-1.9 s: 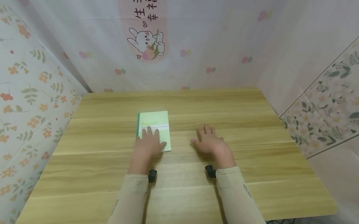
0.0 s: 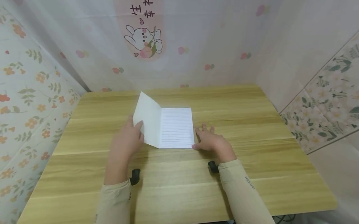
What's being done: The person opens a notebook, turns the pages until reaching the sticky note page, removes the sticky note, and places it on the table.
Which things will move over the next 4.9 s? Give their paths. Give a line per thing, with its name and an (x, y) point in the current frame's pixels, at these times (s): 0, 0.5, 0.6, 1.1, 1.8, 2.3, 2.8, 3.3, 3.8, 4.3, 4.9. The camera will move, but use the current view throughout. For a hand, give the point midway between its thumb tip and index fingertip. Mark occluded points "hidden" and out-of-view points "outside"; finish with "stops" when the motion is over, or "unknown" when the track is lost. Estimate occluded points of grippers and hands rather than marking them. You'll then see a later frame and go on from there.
left hand: (142, 127) (153, 137) (160, 137) (171, 136) (177, 138) (167, 126) (162, 137) (167, 136) (169, 135) (169, 135) (175, 139)

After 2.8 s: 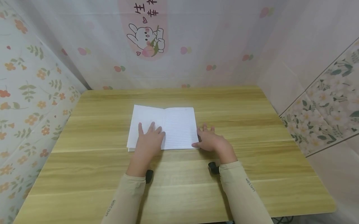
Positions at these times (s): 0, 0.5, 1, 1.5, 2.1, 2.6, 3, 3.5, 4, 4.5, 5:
left hand: (163, 137) (167, 136) (169, 135) (169, 135) (176, 139) (176, 139) (174, 137) (154, 120) (164, 137) stops

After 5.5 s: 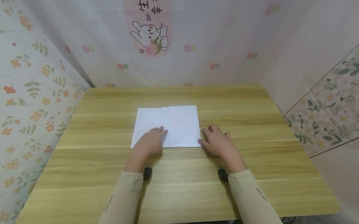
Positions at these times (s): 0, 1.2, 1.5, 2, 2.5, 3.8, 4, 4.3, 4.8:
left hand: (164, 135) (170, 136) (174, 141) (175, 143) (175, 141) (166, 137) stops

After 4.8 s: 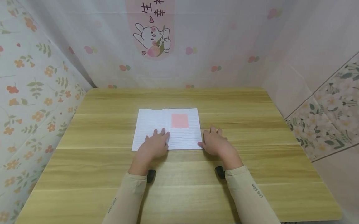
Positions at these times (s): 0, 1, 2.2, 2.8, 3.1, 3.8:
right hand: (204, 139) (177, 122) (177, 122) (179, 126) (178, 122) unknown

